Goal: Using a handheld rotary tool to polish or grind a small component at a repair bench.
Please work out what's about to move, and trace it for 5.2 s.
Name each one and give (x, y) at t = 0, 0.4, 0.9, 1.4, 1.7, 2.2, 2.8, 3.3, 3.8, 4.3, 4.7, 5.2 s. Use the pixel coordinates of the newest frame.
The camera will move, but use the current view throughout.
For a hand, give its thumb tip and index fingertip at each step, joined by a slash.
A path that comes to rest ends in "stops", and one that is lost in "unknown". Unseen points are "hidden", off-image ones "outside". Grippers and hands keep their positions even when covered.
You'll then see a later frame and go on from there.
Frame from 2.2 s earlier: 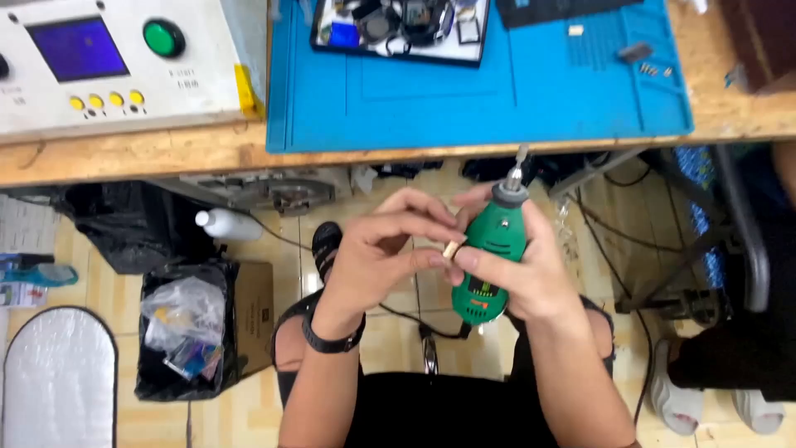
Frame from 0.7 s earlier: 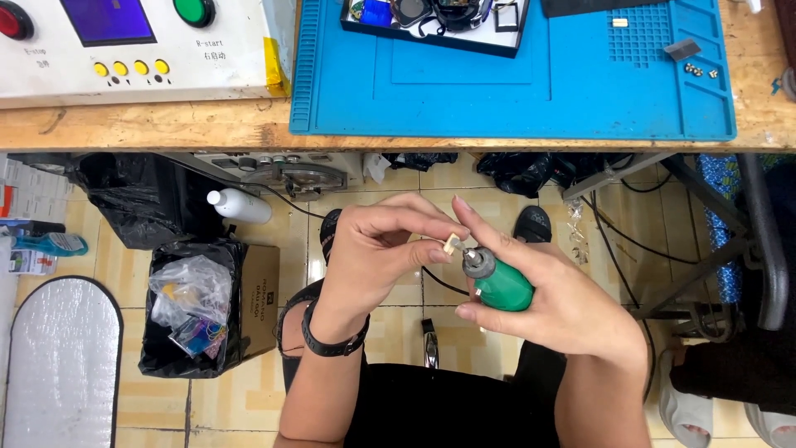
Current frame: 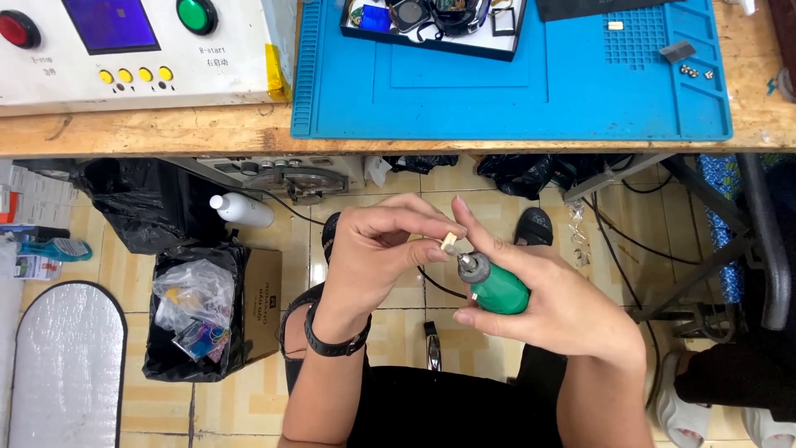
green rotary tool: (495, 286) (498, 280) (495, 283) (496, 280) (494, 281) (494, 280) (494, 277) (494, 275) (493, 283) (495, 275) (494, 276) (527, 239)
small gold metal component: (448, 241) (451, 241) (448, 239) (448, 242) (448, 242) (448, 240) (448, 237) (449, 236) (449, 236) (450, 235) (448, 234) (466, 223)
left hand: (449, 255)/(450, 231) (452, 253)/(452, 231) (449, 250)/(451, 226) (449, 255)/(449, 230) (450, 252)/(450, 230) (449, 251)/(448, 229) (450, 249)/(449, 225) (451, 249)/(450, 225) (451, 249)/(453, 225) (452, 246)/(450, 226) (452, 244)/(449, 223) (461, 228)/(464, 214)
right hand: (457, 319)/(457, 200) (458, 314)/(462, 193) (457, 317)/(455, 200) (457, 311)/(459, 191) (456, 312)/(457, 195) (455, 314)/(456, 193) (455, 309)/(459, 189) (455, 307)/(459, 187) (453, 314)/(451, 196) (456, 307)/(460, 188) (454, 307)/(456, 191) (481, 233)/(498, 198)

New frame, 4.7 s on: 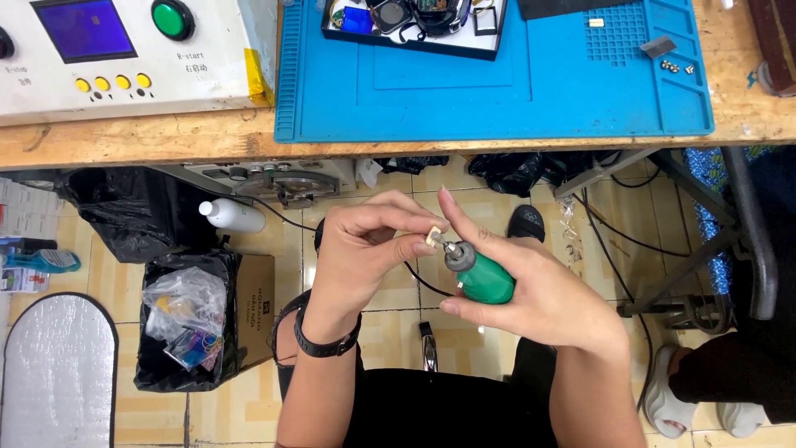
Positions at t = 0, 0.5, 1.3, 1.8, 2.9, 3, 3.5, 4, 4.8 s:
green rotary tool: (481, 276) (513, 238) (509, 239) (506, 242) (487, 270) (485, 273) stops
small gold metal component: (433, 236) (450, 224) (468, 232) (471, 237) (437, 236) stops
left hand: (437, 246)/(433, 225) (446, 229)/(448, 215) (465, 245)/(470, 219) (466, 246)/(468, 222) (438, 247)/(437, 223) (439, 246)/(438, 224) (439, 246)/(438, 222) stops
right hand: (442, 309)/(440, 193) (466, 234)/(482, 198) (472, 231)/(479, 199) (476, 232)/(479, 202) (451, 294)/(443, 198) (449, 298)/(440, 201) (448, 294)/(441, 196) (447, 291)/(443, 192) (444, 295)/(438, 198)

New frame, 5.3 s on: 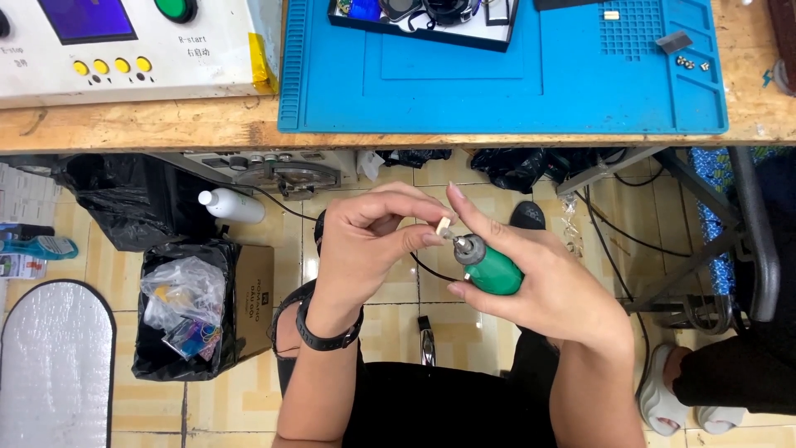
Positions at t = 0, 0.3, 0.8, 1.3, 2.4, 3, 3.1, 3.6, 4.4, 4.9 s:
green rotary tool: (490, 269) (489, 269) (491, 267) (489, 271) (527, 231) (550, 221) (568, 215) (612, 209) (622, 211) (623, 212)
small gold metal component: (443, 227) (444, 227) (448, 229) (444, 230) (476, 224) (434, 183) (446, 158) (521, 87) hidden hidden
left hand: (445, 237)/(441, 214) (445, 239)/(441, 215) (445, 242)/(444, 217) (442, 241)/(442, 219) (472, 234)/(472, 213) (434, 183)/(440, 177) (446, 162)/(454, 154) (532, 80)/(526, 93) outside/(614, 3) outside
right hand: (452, 290)/(448, 190) (450, 293)/(448, 190) (453, 289)/(452, 187) (453, 296)/(447, 197) (486, 224)/(498, 177) (513, 202)/(518, 161) (534, 193)/(539, 150) (581, 188)/(582, 146) (594, 189)/(596, 147) (590, 193)/(595, 150)

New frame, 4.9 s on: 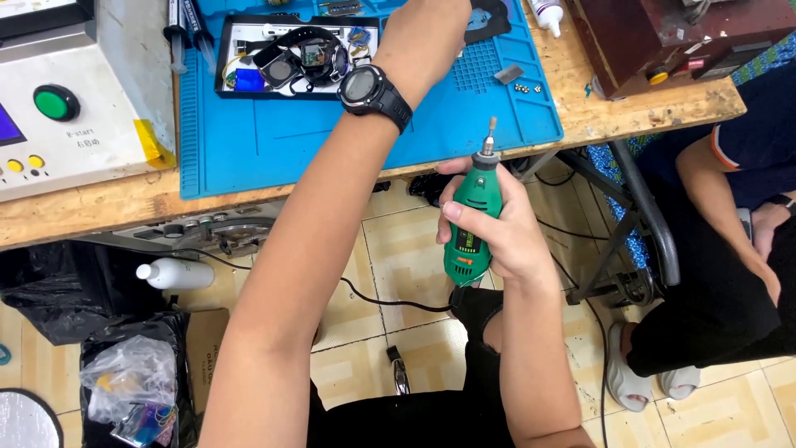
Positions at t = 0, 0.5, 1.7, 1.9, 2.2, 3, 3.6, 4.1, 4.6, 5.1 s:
green rotary tool: (474, 218) (453, 232) (398, 278) (394, 295) (390, 296) stops
small gold metal component: (460, 53) (404, 223) (339, 253) (334, 273) (335, 273) (333, 278) stops
left hand: (437, 26)/(448, 32) (392, 215)/(401, 214) (344, 261)/(342, 243) (333, 276)/(337, 262) (334, 274)/(335, 263) (328, 280)/(329, 270) stops
right hand: (442, 207)/(443, 171) (422, 224)/(428, 195) (365, 311)/(349, 221) (368, 328)/(344, 241) (365, 326)/(339, 243) (364, 331)/(334, 250) (361, 329)/(334, 243) (364, 331)/(333, 248) stops

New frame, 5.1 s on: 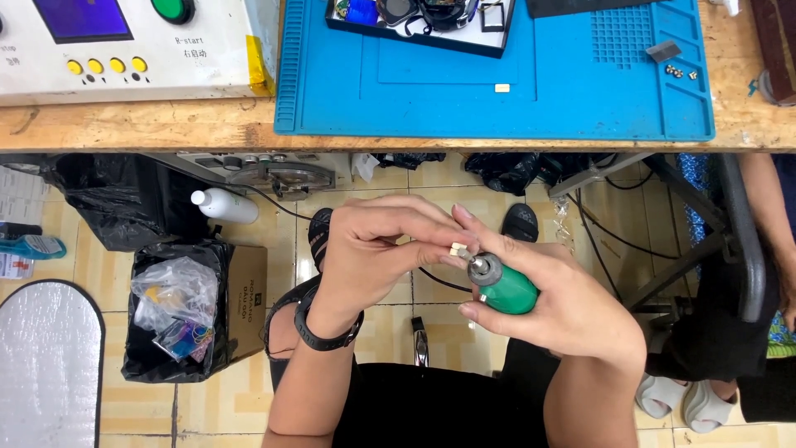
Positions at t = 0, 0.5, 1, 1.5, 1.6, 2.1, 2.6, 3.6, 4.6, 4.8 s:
green rotary tool: (504, 285) (502, 285) (540, 245) (529, 249) (525, 246) (522, 242) (506, 273) (497, 278) stops
small gold metal component: (459, 250) (457, 249) (467, 254) (482, 254) (489, 245) (490, 237) (455, 237) stops
left hand: (456, 251)/(462, 240) (456, 249)/(462, 238) (463, 264)/(469, 256) (475, 276)/(475, 255) (477, 269)/(482, 222) (485, 245)/(493, 224) (455, 248)/(458, 223) (456, 250)/(458, 227) stops
right hand: (467, 314)/(455, 221) (465, 312)/(456, 217) (490, 254)/(524, 220) (489, 247)/(510, 214) (499, 237)/(510, 208) (497, 230)/(514, 199) (467, 303)/(463, 212) (460, 305)/(452, 210) stops

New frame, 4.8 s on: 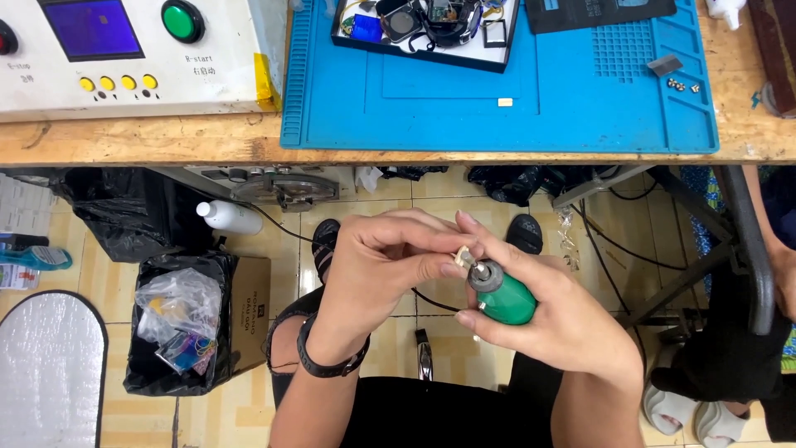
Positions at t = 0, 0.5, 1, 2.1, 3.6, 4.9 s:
left hand: (463, 272)/(462, 242) (461, 272)/(463, 245) (463, 275)/(463, 249) (451, 278)/(456, 255) stops

